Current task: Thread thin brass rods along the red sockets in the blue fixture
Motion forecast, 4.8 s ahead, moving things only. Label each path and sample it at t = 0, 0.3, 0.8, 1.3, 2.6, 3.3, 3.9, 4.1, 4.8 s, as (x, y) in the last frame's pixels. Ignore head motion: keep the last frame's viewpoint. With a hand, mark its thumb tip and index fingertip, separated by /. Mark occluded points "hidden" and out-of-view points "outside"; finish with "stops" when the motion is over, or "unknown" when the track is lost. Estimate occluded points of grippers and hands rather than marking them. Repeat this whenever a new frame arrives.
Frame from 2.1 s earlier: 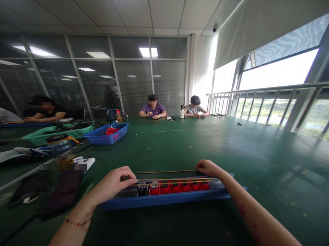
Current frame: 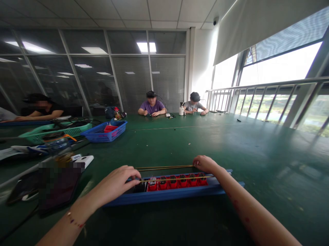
thin brass rod: (164, 169) (164, 169) (164, 169) (167, 169) (167, 157) (170, 176) (170, 175) (169, 175) (182, 166)
thin brass rod: (164, 167) (164, 167) (164, 167) (167, 167) (167, 158) (169, 177) (170, 177) (169, 177) (173, 176)
thin brass rod: (167, 180) (171, 178) (168, 165) (167, 165) (168, 158) (170, 178) (170, 178) stops
left hand: (140, 179)/(142, 178) (141, 179)/(144, 179) (134, 166)/(134, 169) (142, 172)/(145, 169) (140, 164)/(142, 162) (140, 175)/(139, 178) (142, 176)/(141, 180) (141, 176)/(141, 179) (141, 176)/(141, 174)
right hand: (197, 165)/(194, 166) (197, 166)/(194, 166) (198, 162)/(193, 161) (194, 168)/(193, 165) (198, 158)/(196, 157) (200, 170)/(200, 171) (200, 173)/(201, 173) (201, 173)/(207, 178) (218, 150)/(219, 159)

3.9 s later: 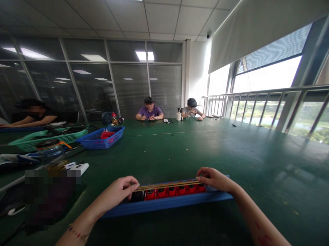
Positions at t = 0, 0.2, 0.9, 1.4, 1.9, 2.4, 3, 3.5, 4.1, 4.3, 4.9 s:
thin brass rod: (168, 182) (168, 182) (180, 172) (169, 171) (162, 173) (162, 174) stops
thin brass rod: (168, 184) (168, 184) (172, 183) (172, 183) (168, 184) (169, 181) (165, 173) stops
thin brass rod: (168, 185) (168, 185) (166, 186) (166, 186) (166, 186) (166, 186) (166, 186) (166, 186) (167, 186) (169, 178) (165, 176)
left hand: (139, 184)/(139, 188) (139, 184)/(139, 187) (139, 184)/(139, 182) (135, 183)/(135, 187) (130, 188)/(130, 193) (129, 181)/(131, 183) (137, 179)/(135, 181) (142, 176)/(139, 178) (134, 190)/(134, 192) (129, 180)/(130, 182) (141, 178)/(139, 180)
right hand: (198, 179)/(199, 179) (199, 179)/(205, 184) (215, 156)/(216, 164) (198, 167)/(200, 169) (195, 169)/(191, 170) (195, 169)/(191, 170) (194, 166)/(190, 166) (191, 170)/(190, 169) (193, 169)/(191, 170) (194, 168)/(191, 169) (189, 174)/(190, 169)

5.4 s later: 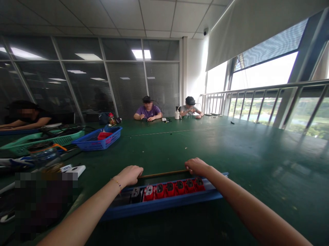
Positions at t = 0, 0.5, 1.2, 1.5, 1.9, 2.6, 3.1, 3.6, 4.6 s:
thin brass rod: (163, 174) (165, 166) (165, 183) (166, 183) (166, 183) (165, 182) (166, 179) (164, 167) (160, 170)
thin brass rod: (163, 174) (165, 167) (165, 184) (166, 184) (166, 185) (165, 184) (164, 184) (164, 184) (171, 177)
thin brass rod: (163, 175) (165, 167) (165, 186) (166, 187) (166, 186) (165, 186) (162, 187) stops
left hand: (134, 178)/(139, 178) (136, 172)/(139, 170) (135, 186)/(134, 189) (135, 186)/(134, 190) (135, 186)/(134, 191) (135, 185)/(134, 191) (134, 184)/(133, 187) (134, 172)/(135, 175) (129, 172)/(131, 172)
right hand: (192, 171)/(187, 170) (197, 166)/(195, 166) (198, 176)/(198, 178) (199, 176)/(198, 178) (199, 176)/(199, 178) (199, 176)/(197, 176) (200, 173)/(199, 171) (196, 164)/(194, 160) (202, 164)/(205, 171)

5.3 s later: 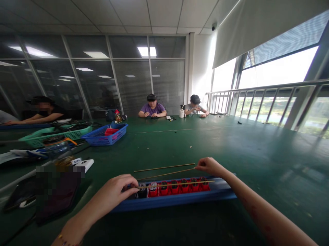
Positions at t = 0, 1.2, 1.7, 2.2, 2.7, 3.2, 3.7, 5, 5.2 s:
thin brass rod: (165, 167) (166, 167) (167, 167) (166, 166) (172, 176) (172, 180) (177, 177) (164, 171) (164, 171)
thin brass rod: (168, 174) (167, 169) (168, 168) (167, 167) (173, 177) (172, 181) (180, 182) (172, 178) (166, 169)
thin brass rod: (172, 184) (167, 171) (167, 171) (166, 168) (172, 178) (172, 183) (166, 185) stops
left hand: (137, 189)/(138, 189) (143, 174)/(141, 176) (142, 172)/(147, 170) (140, 169)/(142, 170) (141, 176)/(142, 177) (143, 182)/(143, 184) (143, 182)/(143, 184) (131, 175)/(131, 178) (129, 171)/(129, 173)
right hand: (196, 167)/(200, 170) (196, 167)/(194, 165) (196, 168)/(187, 163) (195, 167)/(192, 168) (208, 175)/(201, 167) (205, 177)/(203, 176) (210, 168)/(211, 174) (194, 169)/(191, 169) (192, 162)/(190, 164)

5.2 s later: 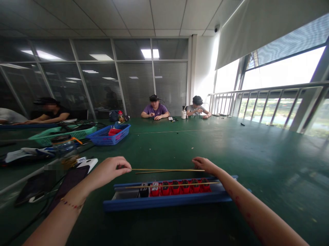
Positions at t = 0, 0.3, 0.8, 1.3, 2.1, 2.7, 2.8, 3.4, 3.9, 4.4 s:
thin brass rod: (166, 172) (166, 172) (166, 172) (166, 172) (166, 172) (168, 173) (168, 172) (175, 172) (173, 181) (173, 181)
thin brass rod: (168, 169) (166, 170) (166, 170) (166, 170) (166, 171) (168, 172) (168, 172) (175, 172) (173, 182) (173, 183)
thin brass rod: (168, 185) (168, 185) (168, 185) (175, 184) (167, 173) (168, 173) (168, 173) (175, 173) (173, 184) (173, 184)
left hand: (132, 170)/(132, 172) (143, 174)/(142, 176) (148, 174)/(147, 178) (141, 185)/(142, 188) (140, 176)/(141, 176) (141, 174)/(146, 175) (142, 175)/(146, 175) (144, 172)/(148, 168) (144, 180)/(144, 182) (145, 183)/(145, 184)
right hand: (193, 163)/(191, 165) (192, 172)/(191, 169) (194, 170)/(192, 170) (194, 170)/(192, 170) (193, 169)/(191, 166) (198, 170)/(193, 171) (199, 172)/(193, 172) (206, 173)/(203, 168) (204, 177)/(204, 178) (205, 177)/(201, 175)

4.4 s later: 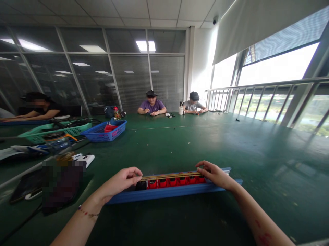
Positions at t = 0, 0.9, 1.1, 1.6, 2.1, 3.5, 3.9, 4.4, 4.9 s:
thin brass rod: (170, 176) (171, 177) (172, 181) (172, 181) (172, 181) (178, 162) (172, 169) (167, 169) (167, 169)
left hand: (143, 177)/(143, 178) (142, 175)/(142, 178) (142, 175)/(142, 178) (140, 172)/(142, 172) (144, 167)/(145, 168) (144, 168)/(145, 168) (148, 164)/(144, 169) (139, 175)/(138, 176) (124, 169)/(126, 170)
right hand: (200, 169)/(197, 168) (201, 168)/(199, 168) (206, 162)/(201, 162) (202, 164)/(199, 160) (195, 163)/(190, 163) (212, 153)/(210, 160) (199, 164)/(202, 165) (195, 166)/(197, 164) (196, 164)/(194, 164)

